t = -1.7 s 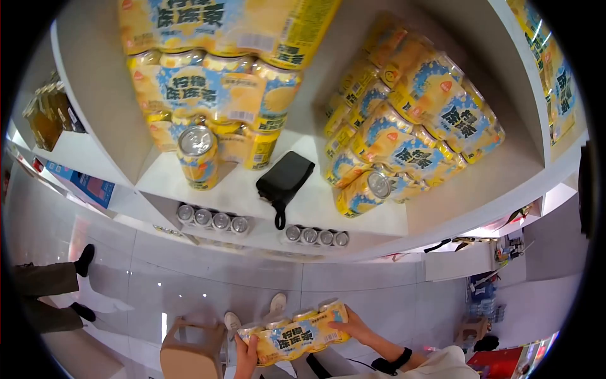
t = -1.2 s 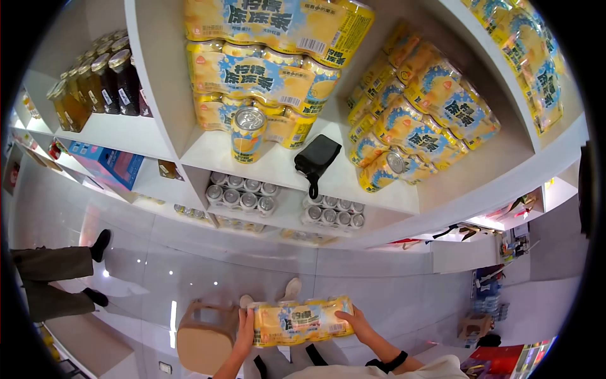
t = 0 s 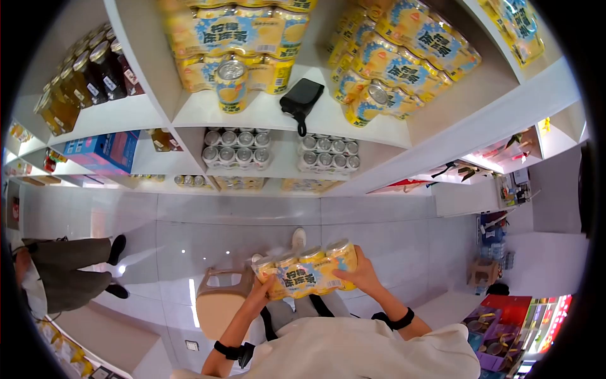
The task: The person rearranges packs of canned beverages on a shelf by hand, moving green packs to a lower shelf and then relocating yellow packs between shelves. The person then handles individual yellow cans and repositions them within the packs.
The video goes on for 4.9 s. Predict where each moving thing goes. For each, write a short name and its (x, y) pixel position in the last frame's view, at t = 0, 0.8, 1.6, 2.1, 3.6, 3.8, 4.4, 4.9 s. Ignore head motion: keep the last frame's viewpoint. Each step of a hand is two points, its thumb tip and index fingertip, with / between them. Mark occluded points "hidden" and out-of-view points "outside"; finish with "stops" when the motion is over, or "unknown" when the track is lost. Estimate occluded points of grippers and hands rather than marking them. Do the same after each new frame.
yellow four-can pack: (305, 272) (342, 222) (371, 242) (346, 230) (363, 246) (380, 241) (424, 233) (422, 229)
left hand: (272, 276)/(271, 270) (246, 227)/(258, 212) (260, 239)/(248, 196) (282, 175)/(316, 156) (303, 196)/(342, 193) (289, 206)/(330, 204) (328, 241)/(371, 251) (330, 244)/(373, 253)
right hand: (334, 272)/(345, 249) (421, 215)/(409, 198) (435, 271)/(458, 225) (367, 299)/(360, 304) (436, 211)/(420, 178) (462, 219)/(453, 183) (497, 193)/(480, 158) (497, 177)/(474, 147)

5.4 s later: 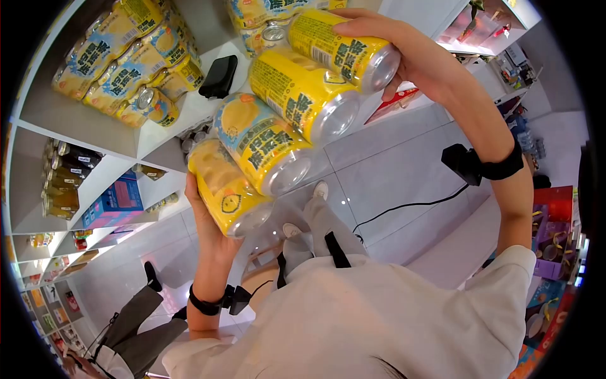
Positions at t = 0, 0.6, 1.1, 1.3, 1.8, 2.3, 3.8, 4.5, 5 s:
yellow four-can pack: (282, 121) (294, 142) (246, 142) (258, 149) (273, 151) (265, 167) (273, 185) (274, 186) (259, 188)
left hand: (179, 175)/(221, 152) (202, 184)/(240, 170) (138, 125)/(170, 93) (157, 102)/(197, 78) unknown
right hand: (342, 29)/(333, 21) outside/(330, 55) (348, 147)/(310, 174) (346, 174)/(307, 202) (352, 183)/(311, 215) (355, 191)/(314, 220) (367, 197)/(371, 150) (328, 175)/(321, 157) (272, 173)/(262, 166)

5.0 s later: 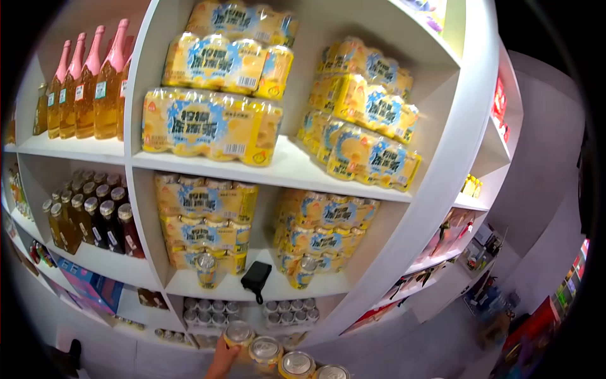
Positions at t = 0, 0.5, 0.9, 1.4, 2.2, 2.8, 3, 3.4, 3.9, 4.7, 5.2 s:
yellow four-can pack: (282, 360) (265, 357) (262, 369) outside outside outside outside outside (220, 370) (131, 336) (115, 348)
left hand: (237, 344)/(235, 327) (254, 373)/(257, 366) outside/(255, 378) outside outside outside outside outside (197, 373)/(196, 377) (107, 324)/(103, 316) (99, 325)/(104, 316)
right hand: (300, 352)/(286, 348) (275, 359)/(275, 344) (270, 373)/(270, 362) (266, 353)/(260, 342) (265, 371)/(258, 367) (275, 370)/(277, 368) (270, 374)/(273, 371) (254, 375)/(257, 370) (240, 356)/(242, 350) (161, 343)/(170, 338) (136, 369)/(150, 371)

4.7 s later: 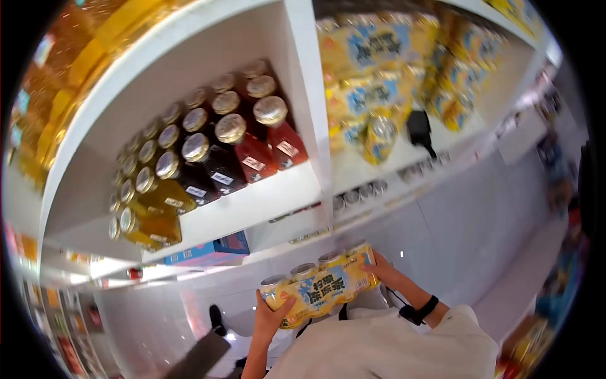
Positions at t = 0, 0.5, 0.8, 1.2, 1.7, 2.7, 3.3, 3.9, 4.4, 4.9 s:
yellow four-can pack: (320, 286) (297, 311) (296, 323) (306, 330) (305, 326) (286, 273) (278, 267) (258, 256) (244, 241) (243, 239)
left hand: (292, 299)/(273, 289) (269, 302)/(265, 284) (273, 310)/(272, 295) (285, 313)/(285, 299) (280, 313)/(279, 300) (272, 276)/(270, 273) (268, 274)/(263, 267) (242, 258)/(237, 252) (227, 240)/(220, 236) (226, 240)/(221, 237)
right hand: (358, 268)/(355, 252) (333, 317)/(341, 304) (328, 333)/(339, 323) (336, 345)/(348, 338) (335, 337)/(350, 327) (302, 266)/(304, 259) (290, 264)/(289, 252) (271, 255)/(271, 242) (257, 239)/(256, 225) (255, 238)/(254, 225)

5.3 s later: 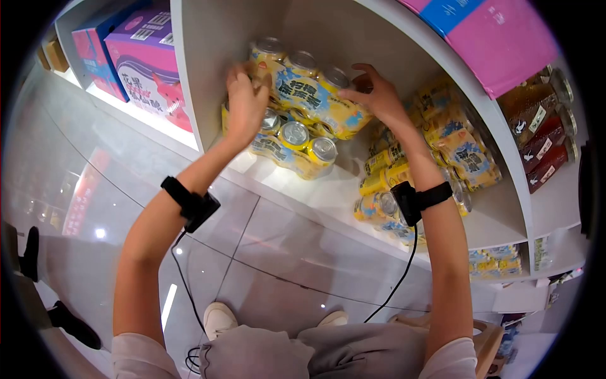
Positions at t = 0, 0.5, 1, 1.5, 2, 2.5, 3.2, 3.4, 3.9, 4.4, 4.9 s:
yellow four-can pack: (308, 90) (297, 88) (299, 85) (335, 50) (307, 62) (309, 71) (314, 71) stops
left hand: (270, 78)/(254, 67) (273, 109)/(269, 95) (279, 118)/(274, 106) (277, 121)/(274, 106) (276, 120)/(273, 105) (277, 121)/(274, 107) (277, 122)/(273, 107) (260, 140)/(253, 118) (258, 146)/(236, 118) (255, 138)/(225, 118) (255, 136)/(225, 122)
right hand: (340, 98)/(355, 67) (329, 107)/(338, 61) (309, 99)/(328, 69) (341, 64)/(361, 40) (313, 75)/(326, 53) (310, 81)/(319, 68) (333, 125)/(352, 127) (316, 153)/(326, 161) (312, 156)/(324, 160) (311, 156)/(324, 155) (306, 170)/(314, 166)

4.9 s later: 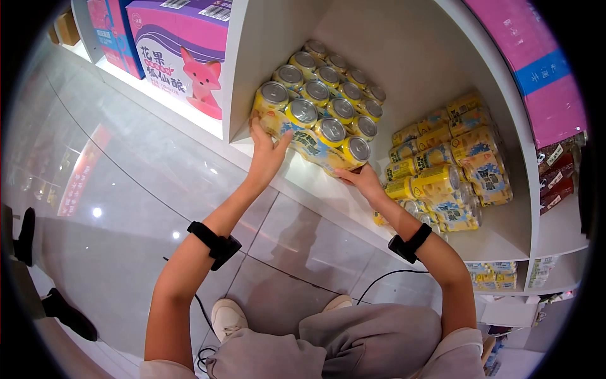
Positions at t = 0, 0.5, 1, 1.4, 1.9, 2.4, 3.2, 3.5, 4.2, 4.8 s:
left hand: (291, 131)/(257, 112) (301, 126)/(264, 109) (289, 132)/(263, 105) (290, 147)/(283, 123) (326, 183)/(325, 178) (338, 187)/(337, 184) (364, 197)/(364, 193) (366, 194)/(366, 192) (426, 167)/(425, 164) (461, 171)/(467, 140)
right hand: (336, 171)/(342, 167) (336, 167)/(343, 158) (338, 166)/(346, 155) (341, 187)/(349, 178) (332, 258)/(331, 250) (334, 235)/(333, 228) (481, 184)/(486, 175) (492, 182)/(512, 171) (480, 184)/(503, 156) (479, 189)/(507, 169)

